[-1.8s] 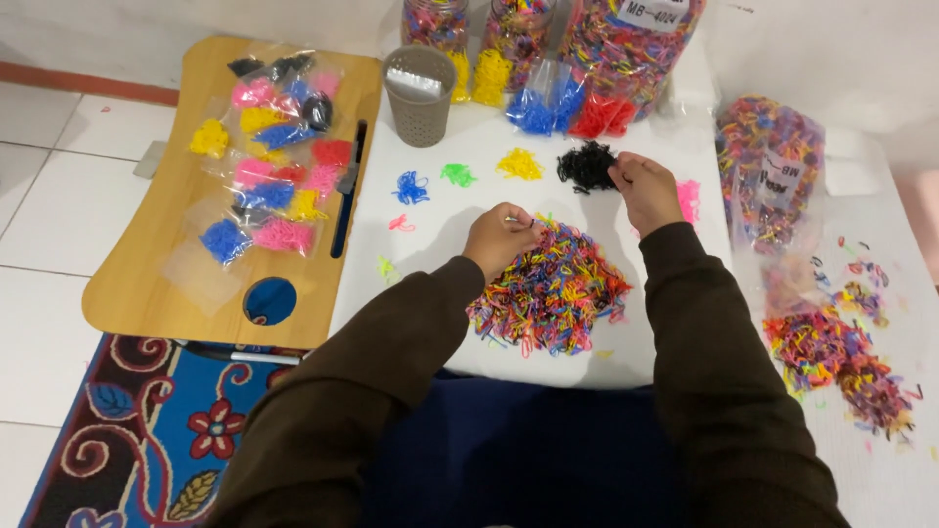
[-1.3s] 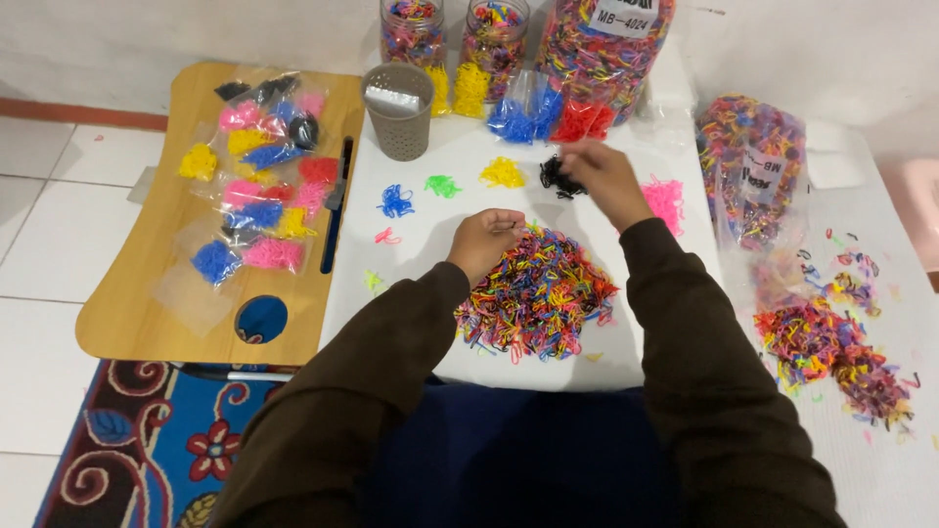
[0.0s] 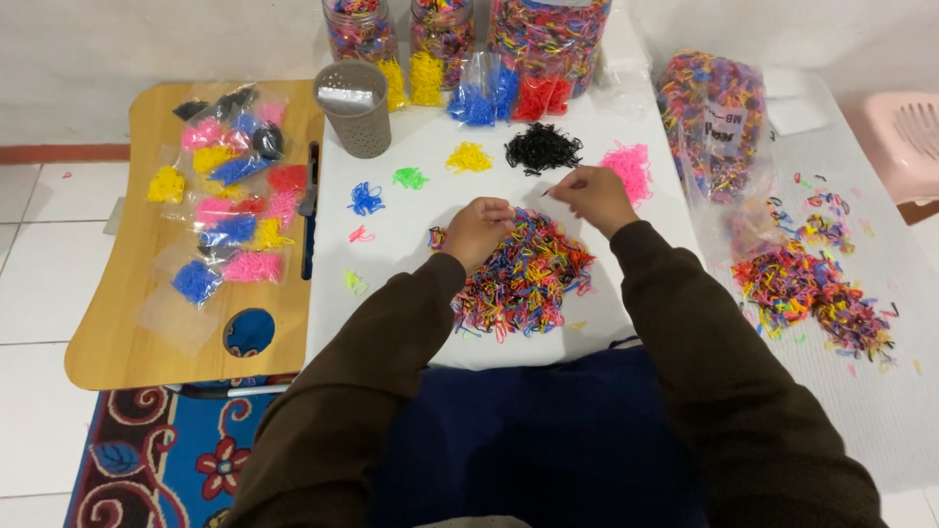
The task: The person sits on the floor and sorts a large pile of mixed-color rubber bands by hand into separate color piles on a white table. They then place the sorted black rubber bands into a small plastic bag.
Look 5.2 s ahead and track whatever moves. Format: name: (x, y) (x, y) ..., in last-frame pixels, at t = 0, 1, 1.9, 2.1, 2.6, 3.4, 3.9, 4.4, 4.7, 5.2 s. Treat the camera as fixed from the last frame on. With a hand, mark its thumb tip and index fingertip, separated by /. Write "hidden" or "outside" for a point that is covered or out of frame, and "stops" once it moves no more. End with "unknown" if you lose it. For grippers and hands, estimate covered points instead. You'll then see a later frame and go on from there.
left hand: (506, 226)/(504, 207) (482, 216)/(483, 202) (476, 227)/(480, 210) (485, 224)/(488, 206) (497, 219)/(498, 209) (490, 224)/(495, 208) (490, 215)/(496, 207) (489, 213)/(496, 208) (487, 215)/(495, 214) (489, 216)/(488, 217)
right hand: (552, 193)/(557, 193) (552, 200)/(544, 191) (506, 229)/(500, 222) (522, 218)/(516, 207) (513, 213)/(511, 206) (513, 212)/(504, 205) (509, 210)/(505, 207) (502, 220)/(501, 217) (503, 226)/(502, 225) (494, 225)/(490, 211)

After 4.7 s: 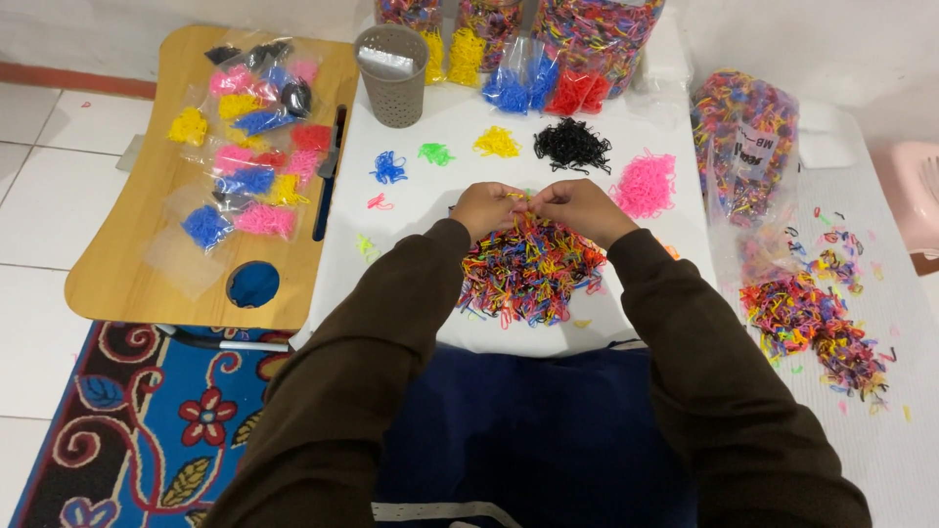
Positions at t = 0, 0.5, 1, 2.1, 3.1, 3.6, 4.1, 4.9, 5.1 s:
left hand: (516, 197)/(523, 197) (520, 197)/(517, 200) (516, 193)/(516, 209) (500, 163)/(526, 193) (532, 224)/(534, 214) (532, 218)/(533, 207) (538, 208)/(541, 200) stops
right hand: (533, 209)/(530, 208) (523, 207)/(521, 193) (518, 208)/(516, 200) (522, 207)/(515, 195) (691, 182)/(694, 174) (560, 204)/(554, 198) (548, 199)/(546, 191) stops

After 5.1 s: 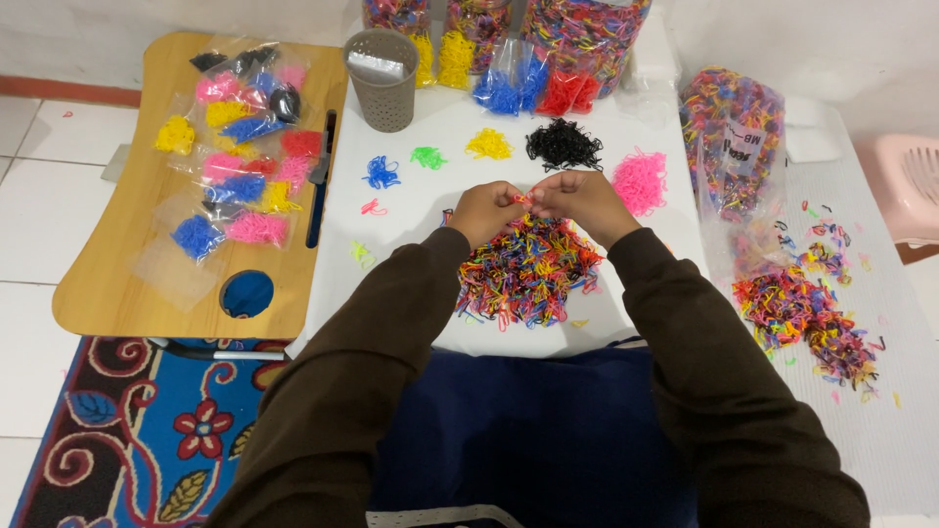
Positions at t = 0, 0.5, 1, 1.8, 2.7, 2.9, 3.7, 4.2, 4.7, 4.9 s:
coral-orange rubber bands: (524, 201) (525, 202) (523, 204) (526, 204) (522, 206) (521, 206) (529, 204) (532, 201) (546, 206) (537, 201)
left hand: (527, 208)/(525, 204) (523, 206)/(520, 208) (520, 208)/(519, 207) (520, 210)/(524, 205) (519, 213)/(516, 211) (527, 213)/(519, 201) (524, 216)/(523, 201) (532, 210)/(531, 196) (516, 213)/(522, 201) (517, 186)/(525, 192)
right hand: (533, 196)/(534, 193) (538, 200)/(537, 196) (534, 205)/(529, 203) (534, 206)/(533, 204) (513, 207)/(521, 206) (523, 203)/(522, 198) (533, 195)/(529, 190) (534, 199)/(531, 192) (547, 186)/(538, 189) (543, 185)/(530, 186)

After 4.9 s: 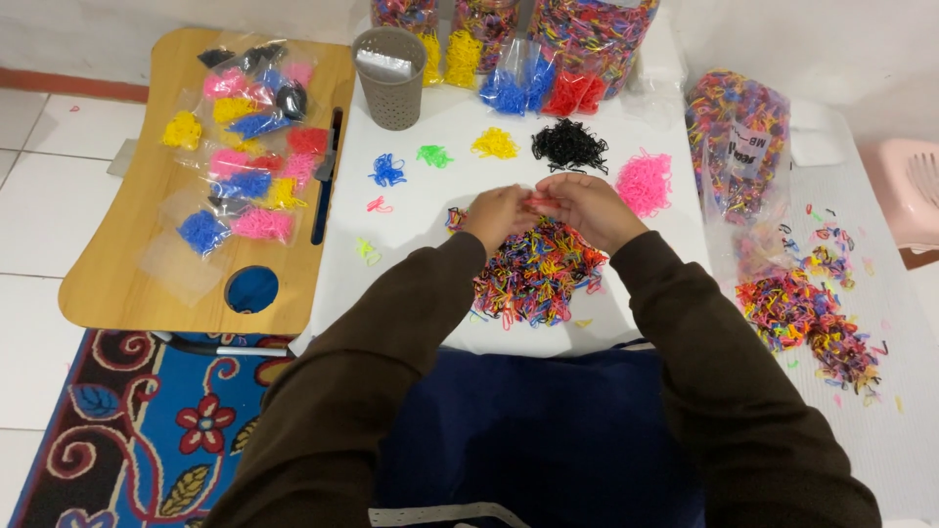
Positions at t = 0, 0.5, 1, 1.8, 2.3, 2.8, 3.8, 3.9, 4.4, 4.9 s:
left hand: (522, 186)/(530, 193) (508, 174)/(524, 186) (354, 134)/(387, 149) (346, 149)/(366, 172) (372, 140)/(397, 167) (560, 207)/(571, 229) (527, 139)/(538, 151) (499, 140)/(512, 147) (468, 132)/(488, 131) (463, 144)/(477, 142)
right hand: (548, 186)/(535, 187) (533, 185)/(513, 180) (574, 153)/(554, 154) (719, 146)/(696, 141) (761, 170)/(750, 174) (763, 178)/(738, 180) (650, 219)/(645, 222) (654, 227)/(644, 230) (655, 222)/(646, 226) (632, 235)/(630, 233)

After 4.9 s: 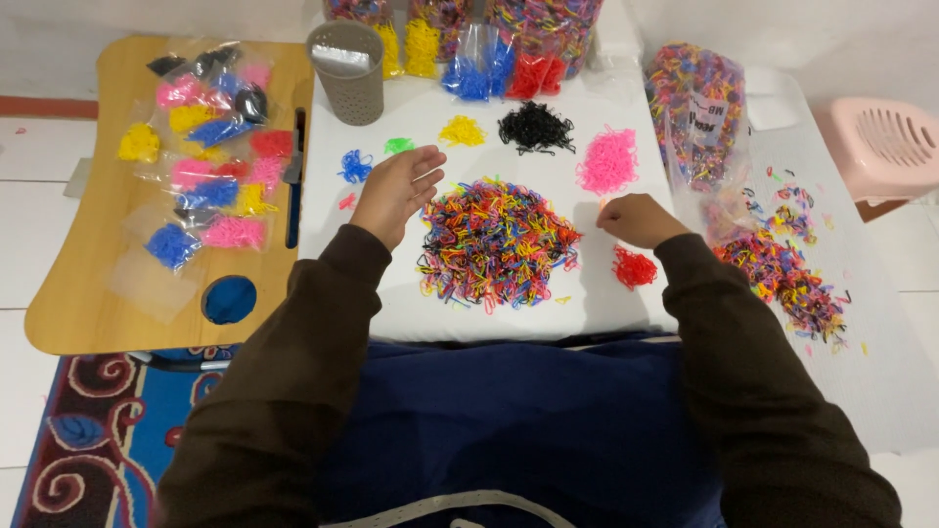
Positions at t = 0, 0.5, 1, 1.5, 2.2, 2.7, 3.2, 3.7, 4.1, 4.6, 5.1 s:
yellow rubber band: hidden hidden hidden hidden hidden (491, 238) (487, 231) (499, 232) (502, 238) (496, 245) (501, 131)
left hand: (418, 152)/(434, 147) (458, 239)/(462, 233) (462, 259)/(461, 241) (469, 251)/(467, 230) (517, 264)/(497, 239) (493, 250)/(493, 242) (488, 237)/(489, 230) (504, 236)/(503, 229) (500, 249)/(504, 238) (491, 261)/(496, 257) (481, 260)/(475, 254)
right hand: (602, 225)/(600, 224) (550, 228)/(544, 224) (533, 232)/(533, 225) (549, 234)/(546, 225) (520, 228)/(518, 220) (523, 225)/(520, 219) (527, 226)/(527, 219) (510, 237)/(506, 230) (504, 242)/(505, 231) (495, 247)/(496, 237) (498, 134)/(497, 136)

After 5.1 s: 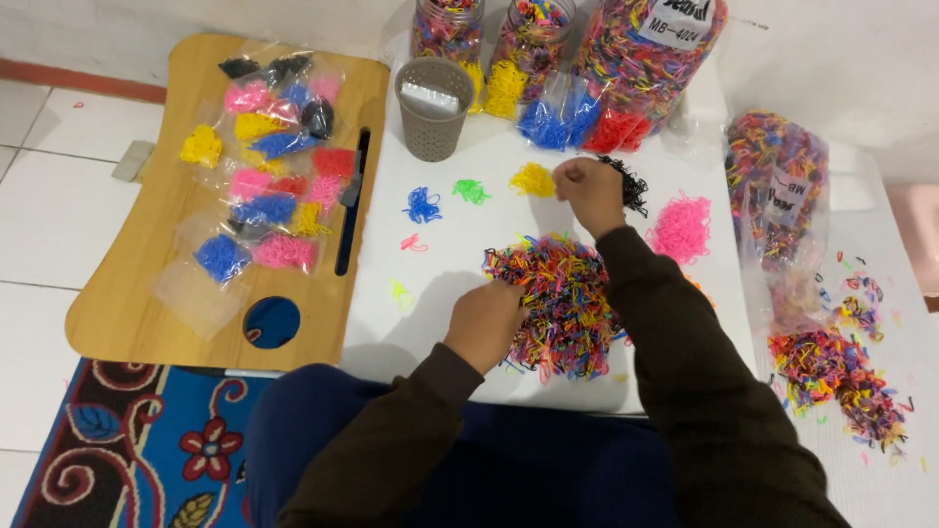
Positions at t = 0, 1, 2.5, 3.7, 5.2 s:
left hand: (525, 315)/(518, 305) (521, 230)/(526, 222) (443, 202)/(440, 191) (530, 275)/(527, 267) (497, 239)/(494, 235)
right hand: (556, 180)/(554, 181) (546, 251)/(543, 244) (544, 223)/(539, 219) (545, 243)/(535, 248) (545, 241)/(531, 241)

